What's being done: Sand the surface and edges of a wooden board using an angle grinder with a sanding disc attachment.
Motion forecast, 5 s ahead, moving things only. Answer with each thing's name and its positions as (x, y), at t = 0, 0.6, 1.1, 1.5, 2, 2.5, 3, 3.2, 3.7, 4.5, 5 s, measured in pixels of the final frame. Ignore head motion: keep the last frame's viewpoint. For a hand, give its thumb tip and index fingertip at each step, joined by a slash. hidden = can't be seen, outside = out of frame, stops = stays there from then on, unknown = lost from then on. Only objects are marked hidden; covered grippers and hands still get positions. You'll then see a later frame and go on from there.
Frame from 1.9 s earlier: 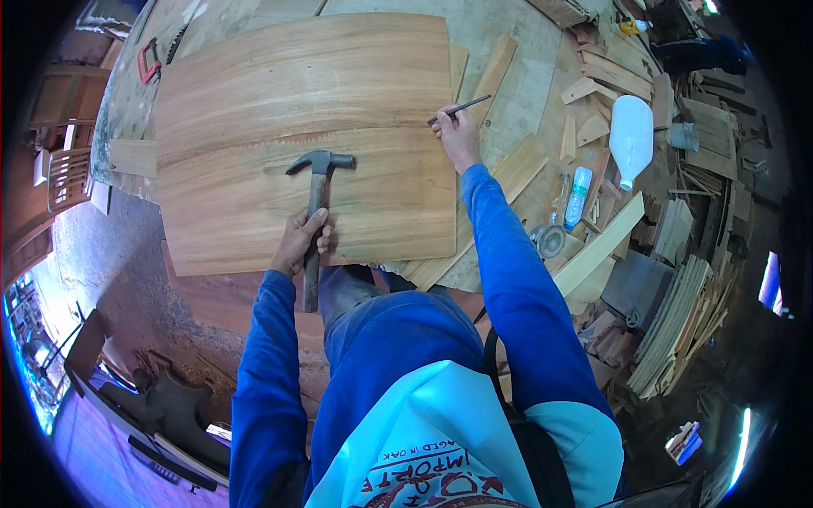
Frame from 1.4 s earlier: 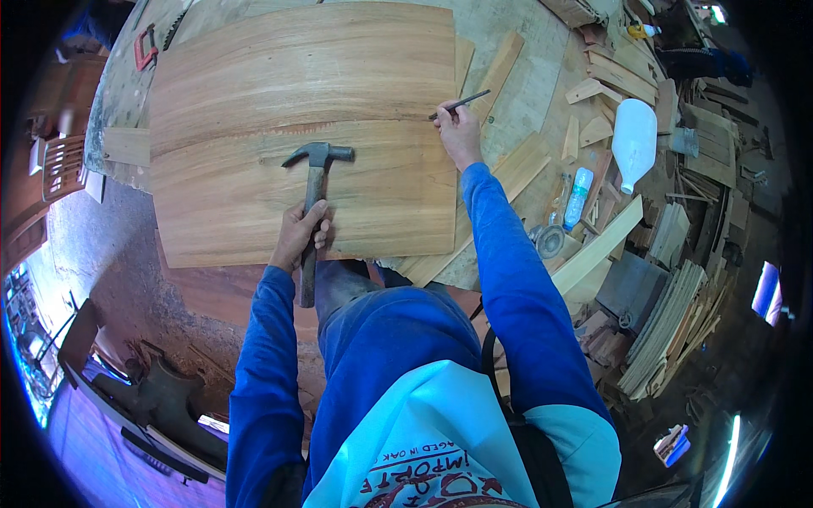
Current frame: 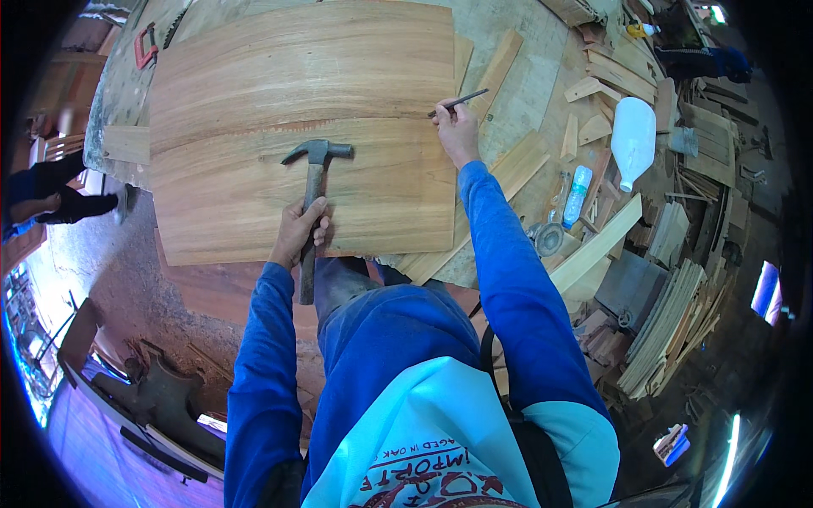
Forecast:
claw hammer: (313, 201) (333, 173) (414, 142) (368, 142) (317, 203) (314, 205) (314, 204) (314, 204) (399, 158) (318, 202) (328, 194)
thin metal nail punch: (457, 102) (442, 108) (455, 107) (465, 106) (466, 113) (461, 112) (461, 112) (452, 112) (455, 111) (459, 110) (463, 111)
left hand: (323, 199)/(322, 211) (338, 190)/(329, 196) (412, 169)/(398, 147) (371, 171)/(352, 176) (324, 207)/(327, 221) (322, 205)/(327, 220) (323, 205)/(327, 219) (323, 205)/(320, 220) (402, 170)/(386, 158) (325, 214)/(318, 227) (335, 209)/(323, 222)

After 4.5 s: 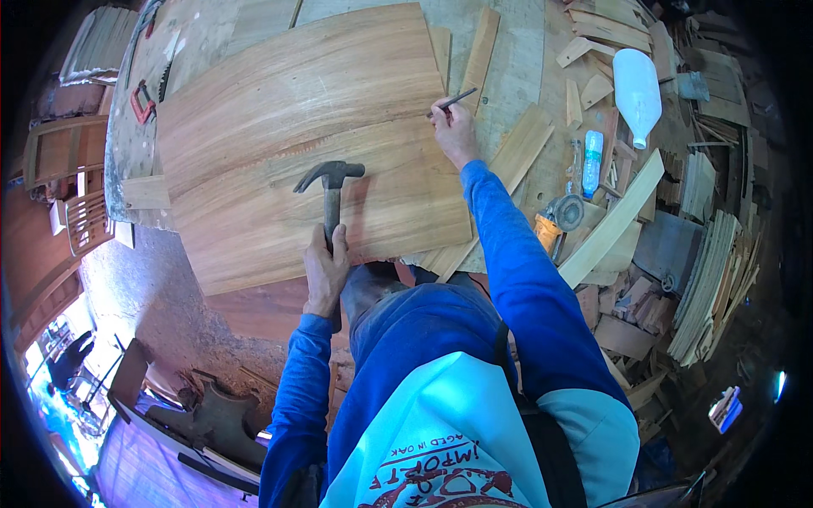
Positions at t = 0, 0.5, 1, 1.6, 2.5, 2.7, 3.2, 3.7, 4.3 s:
claw hammer: (332, 216) (340, 207) (336, 210) (338, 185) (344, 176) (346, 189) (348, 190) (399, 153) (314, 228)
thin metal nail punch: (452, 100) (456, 100) (448, 99) (430, 102) (455, 104) (453, 105) (446, 104) (454, 132) (463, 169)
left hand: (340, 226)/(336, 239) (348, 219)/(340, 234) (345, 217)/(338, 231) (347, 202)/(337, 209) (354, 194)/(344, 206) (354, 205)/(346, 217) (357, 207)/(347, 217) (400, 175)/(381, 156) (323, 226)/(326, 241)
right hand: (435, 109)/(434, 108) (437, 108)/(436, 107) (431, 105)/(431, 104) (424, 108)/(425, 106) (438, 110)/(437, 110) (436, 111)/(435, 111) (433, 112)/(433, 112) (426, 118)/(425, 117) (444, 172)/(441, 173)

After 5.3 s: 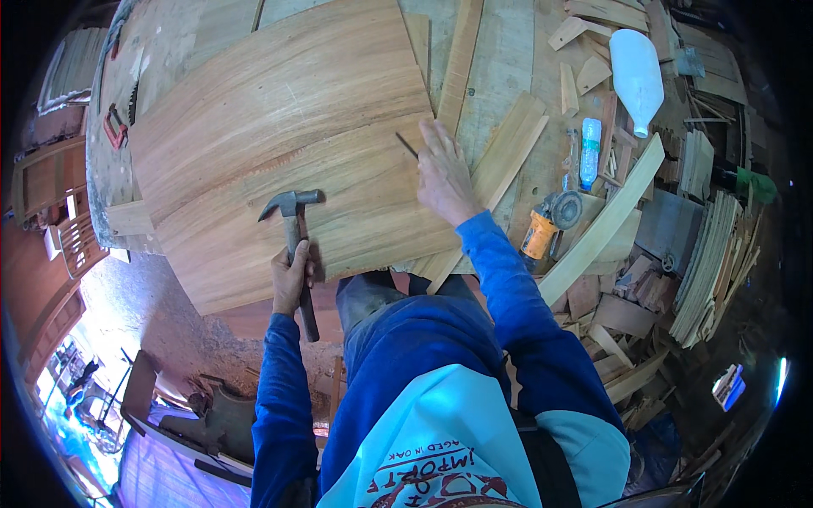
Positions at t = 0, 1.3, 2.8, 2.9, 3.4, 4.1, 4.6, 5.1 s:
claw hammer: (295, 244) (278, 263) (300, 249) (300, 245) (295, 239) (287, 244) (430, 198) (466, 212)
thin metal nail punch: (409, 147) (376, 237) (394, 214) (394, 207) (413, 218) (401, 222) hidden hidden
left hand: (304, 241)/(307, 261) (286, 254)/(296, 275) (310, 244)/(315, 261) (310, 242)/(315, 259) (305, 230)/(312, 248) (309, 273)/(301, 274) (412, 252)/(398, 240) (307, 204)/(285, 167)
right hand: (423, 173)/(423, 160) (364, 226)/(366, 207) (377, 206)/(374, 198) (377, 205)/(375, 197) (402, 226)/(399, 227) (404, 235)/(399, 228) (407, 201)/(407, 209) (455, 193)/(456, 200)

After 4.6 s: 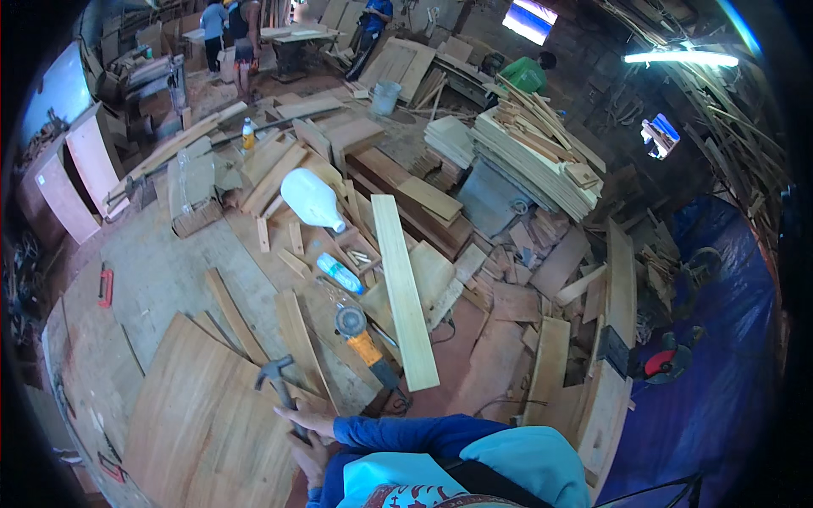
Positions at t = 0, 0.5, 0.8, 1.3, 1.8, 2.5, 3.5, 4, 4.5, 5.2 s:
claw hammer: (287, 400) (315, 387) (306, 372) (279, 333) (260, 304) (253, 302) stops
orange and black angle grinder: (365, 347) (365, 347) (365, 347) (365, 347) (365, 347) (365, 347) (365, 347) (363, 340) (360, 343) (345, 342)
left hand: (306, 433)/(295, 434) (252, 460)/(223, 449) (263, 469)/(217, 462) (268, 472)/(221, 464) (269, 472)/(222, 464) (265, 469)/(221, 461) (225, 498)/(200, 486) (280, 504)/(248, 503) (283, 505)/(248, 500) outside/(270, 496)
right hand: (276, 413)/(289, 416) (297, 385)/(303, 387) (291, 368)/(297, 370) (268, 330)/(275, 325) (249, 299)/(258, 294) (240, 336)/(227, 316) (344, 388)/(341, 370) (377, 372)/(386, 347) (369, 372)/(370, 365) (366, 346)/(349, 360)

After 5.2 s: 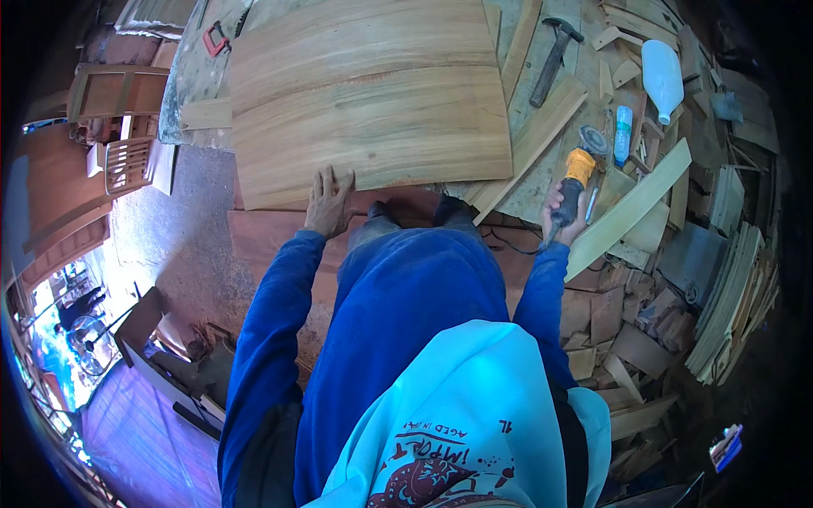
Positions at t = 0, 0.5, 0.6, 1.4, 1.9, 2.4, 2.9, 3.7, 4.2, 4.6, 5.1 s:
orange and black angle grinder: (578, 170) (579, 195) (555, 181) (490, 109) (463, 130) (399, 107) (389, 105) (394, 107) (396, 113) (432, 91) (424, 96)
left hand: (351, 208)/(348, 170) (363, 209)/(361, 174) (363, 206)/(361, 173) (353, 190)/(341, 161) (315, 123)/(297, 100) (312, 126)/(295, 100) (316, 123)/(299, 98) (305, 124)/(288, 98) (302, 140)/(287, 110) (307, 130)/(292, 102) (380, 124)/(372, 89)
right hand: (588, 195)/(563, 182) (574, 243)/(544, 194) (550, 231)/(524, 190) (506, 159)/(466, 128) (475, 163)/(444, 147) (404, 130)/(384, 125) (392, 132)/(374, 126) (399, 135)/(380, 125) (391, 147)/(373, 135) (425, 127)/(408, 115) (395, 126)/(407, 113)

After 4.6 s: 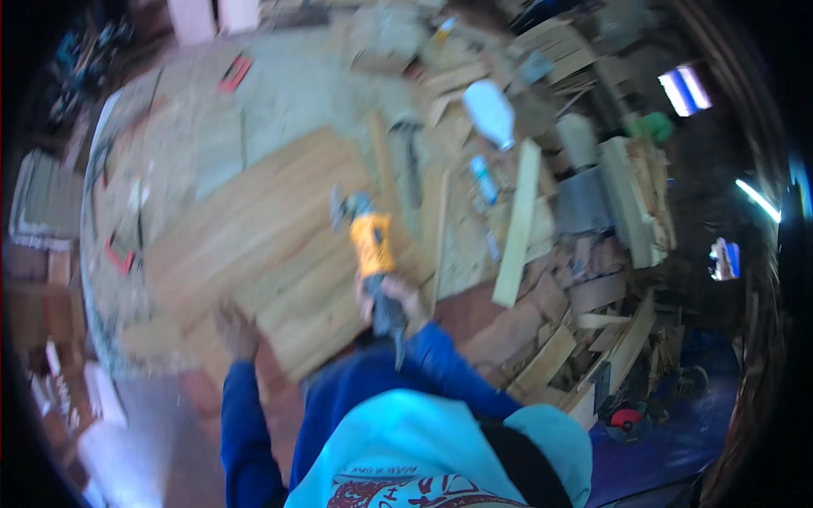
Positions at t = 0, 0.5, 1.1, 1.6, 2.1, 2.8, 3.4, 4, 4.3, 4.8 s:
orange and black angle grinder: (373, 251) (361, 255) (350, 272) (352, 281) (319, 277) (296, 293) (287, 292) (265, 308) (252, 318) (228, 333)
left hand: (257, 318)/(232, 297) (351, 294)/(326, 269) (365, 300)/(330, 277) (367, 308)/(333, 284) (338, 303)/(303, 286) (309, 320)/(289, 298) (291, 293)/(286, 293) (266, 307)/(262, 306) (253, 316)/(252, 320) (227, 327)/(230, 332)
right hand: (390, 282)/(365, 277) (358, 290)/(356, 274) (350, 301)/(351, 283) (354, 312)/(349, 288) (324, 307)/(325, 291) (302, 322)/(309, 289) (295, 321)/(300, 301) (279, 337)/(282, 315) (265, 345)/(268, 323) (244, 355)/(243, 333)

